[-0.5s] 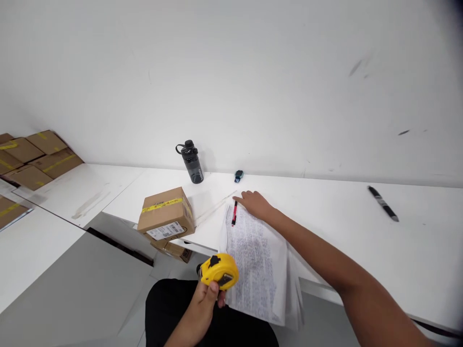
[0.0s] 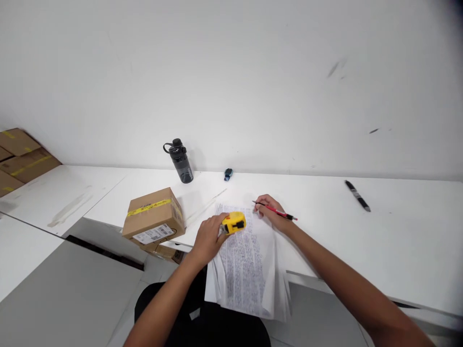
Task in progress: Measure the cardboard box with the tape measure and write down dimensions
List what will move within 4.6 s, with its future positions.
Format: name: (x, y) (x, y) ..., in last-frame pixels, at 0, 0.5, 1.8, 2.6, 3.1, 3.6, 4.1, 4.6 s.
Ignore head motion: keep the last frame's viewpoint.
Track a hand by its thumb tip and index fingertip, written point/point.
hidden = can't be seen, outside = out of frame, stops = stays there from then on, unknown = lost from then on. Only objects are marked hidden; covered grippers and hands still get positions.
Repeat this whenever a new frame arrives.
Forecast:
yellow tape measure: (234, 223) (229, 211) (232, 214) (232, 214) (231, 215) (231, 215) (218, 235) (154, 277)
red and black pen: (276, 211) (272, 211) (277, 213) (278, 212) (278, 212) (245, 209) stops
left hand: (230, 232)/(230, 215) (227, 218)/(225, 206) (227, 222)/(228, 208) (227, 222)/(228, 209) (226, 221)/(227, 208) (226, 223)/(226, 210) (206, 245)/(208, 221) (128, 304)/(139, 278)
right hand: (257, 201)/(257, 202) (255, 206)/(262, 218) (257, 208)/(261, 219) (259, 206)/(266, 219) (260, 205)/(262, 217) (259, 209)/(260, 195) (218, 245)/(213, 209) (165, 270)/(143, 263)

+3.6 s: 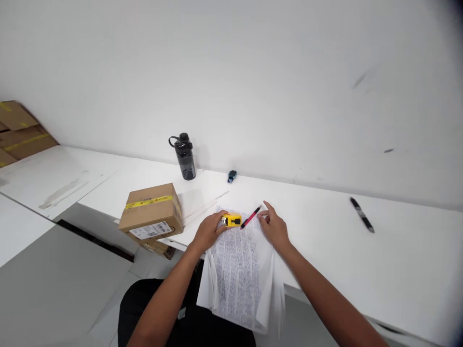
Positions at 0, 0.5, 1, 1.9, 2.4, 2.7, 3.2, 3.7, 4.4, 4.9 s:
small cardboard box with yellow tape and white labels: (152, 213) (152, 213) (152, 213) (156, 227) (152, 229) (151, 226) (151, 226) (151, 226) (151, 224) (164, 224)
yellow tape measure: (232, 221) (223, 244) (151, 283) (183, 206) (175, 209) (153, 260) (155, 234) (152, 244) (174, 257) (138, 203)
left hand: (226, 228)/(228, 215) (210, 254)/(213, 227) (120, 313)/(133, 282) (125, 224)/(122, 230) (116, 220)/(116, 229) (113, 196)/(115, 201) (154, 193)/(151, 194) (136, 190)/(136, 186) (154, 208)/(150, 196) (126, 216)/(135, 210)
right hand: (261, 217)/(263, 203) (219, 254)/(219, 214) (163, 277)/(140, 267) (183, 215)/(184, 206) (173, 219)/(178, 208) (144, 274)/(165, 231) (135, 255)/(157, 233) (136, 264)/(150, 255) (157, 263)/(167, 255) (126, 221)/(141, 208)

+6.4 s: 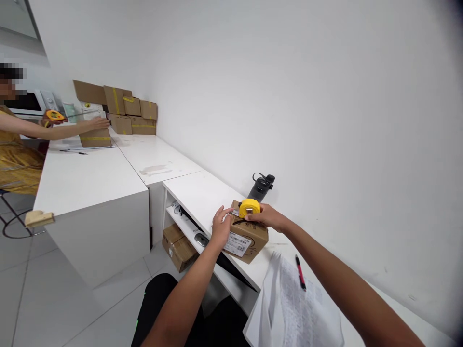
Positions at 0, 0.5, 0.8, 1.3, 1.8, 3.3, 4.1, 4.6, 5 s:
small cardboard box with yellow tape and white labels: (245, 234) (246, 229) (246, 229) (245, 231) (242, 231) (240, 230) (243, 232) (239, 217) (239, 217)
yellow tape measure: (250, 208) (284, 223) (286, 224) (285, 226) (284, 226) (284, 226) (263, 212) (296, 246) (297, 279)
left hand: (229, 215)/(234, 210) (232, 214)/(234, 208) (233, 213)/(235, 207) (232, 214)/(234, 209) (231, 214)/(232, 209) (233, 212)/(233, 208) (235, 213)/(237, 207) (275, 266)/(260, 226) (292, 273)/(287, 266)
right hand: (246, 218)/(244, 211) (279, 233)/(279, 227) (281, 233)/(280, 229) (277, 231)/(276, 227) (278, 231)/(273, 224) (279, 231)/(274, 225) (257, 219)/(255, 210) (288, 260)/(282, 230) (322, 268)/(300, 264)

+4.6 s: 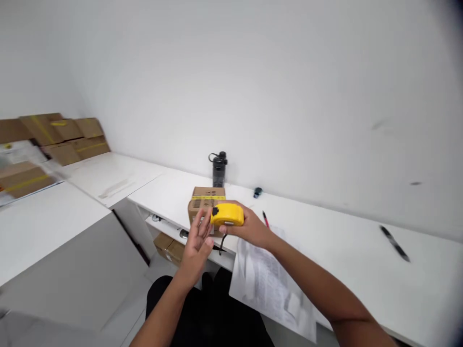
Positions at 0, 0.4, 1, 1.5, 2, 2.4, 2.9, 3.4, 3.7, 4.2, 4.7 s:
yellow tape measure: (228, 215) (250, 239) (257, 222) (257, 220) stops
red and black pen: (265, 220) (265, 220) (279, 225) (312, 238) (308, 235) (309, 234) stops
left hand: (212, 239)/(202, 210) (242, 236)/(243, 232) (264, 223)/(257, 215) (264, 224)/(254, 216) (265, 224)/(254, 216) (265, 223)/(254, 215) (265, 223)/(255, 216) (263, 222)/(256, 214) (261, 220)/(254, 214) (262, 219)/(252, 215) (262, 220)/(250, 215)
right hand: (221, 230)/(218, 206) (266, 221)/(256, 224) (289, 217)/(285, 214) (293, 219)/(288, 228) (288, 223)/(302, 236) (289, 223)/(303, 236) (290, 225)/(305, 235) (291, 225)/(306, 235) (290, 225)/(304, 235) (290, 225)/(305, 235) (292, 219)/(297, 234)

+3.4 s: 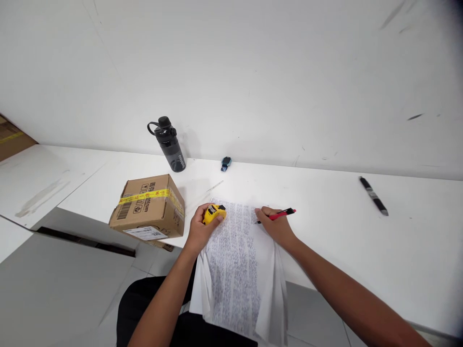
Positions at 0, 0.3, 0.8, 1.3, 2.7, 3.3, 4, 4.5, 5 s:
small cardboard box with yellow tape and white labels: (148, 207) (148, 207) (148, 207) (148, 207) (148, 207) (148, 207) (152, 227) (149, 229) (143, 226)
yellow tape measure: (214, 214) (213, 213) (212, 212) (212, 213) (144, 270) (189, 207) (177, 197) (177, 198) (120, 296)
red and black pen: (277, 215) (276, 215) (275, 212) (279, 212) (223, 246) stops
left hand: (221, 216)/(214, 205) (218, 214)/(212, 204) (219, 213)/(208, 207) (220, 214)/(206, 208) (108, 306)/(114, 264) (82, 220)/(98, 216) (127, 213)/(125, 222) (123, 215)/(124, 219) unknown
right hand: (255, 210)/(273, 220) (254, 210)/(271, 220) (255, 210)/(272, 219) (257, 204)/(263, 220) (149, 279)/(154, 236) (201, 208)/(205, 183) (180, 208)/(176, 181) (178, 207)/(177, 185) (115, 310)/(118, 267)

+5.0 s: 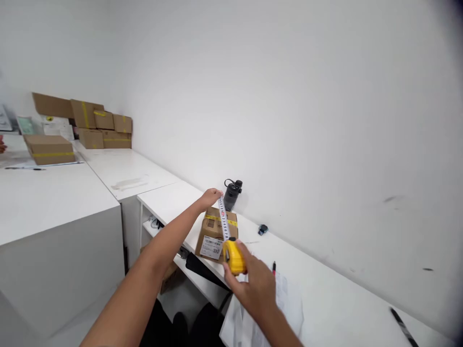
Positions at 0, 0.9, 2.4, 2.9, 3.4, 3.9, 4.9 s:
yellow tape measure: (234, 256) (222, 242) (203, 211) (205, 214) (208, 215) (246, 228) (201, 212)
right hand: (229, 262)/(236, 241) (217, 247)/(230, 229) (200, 217)/(200, 204) (203, 218)/(202, 205) (207, 219)/(205, 207) (243, 232)/(242, 219) (201, 217)/(201, 203)

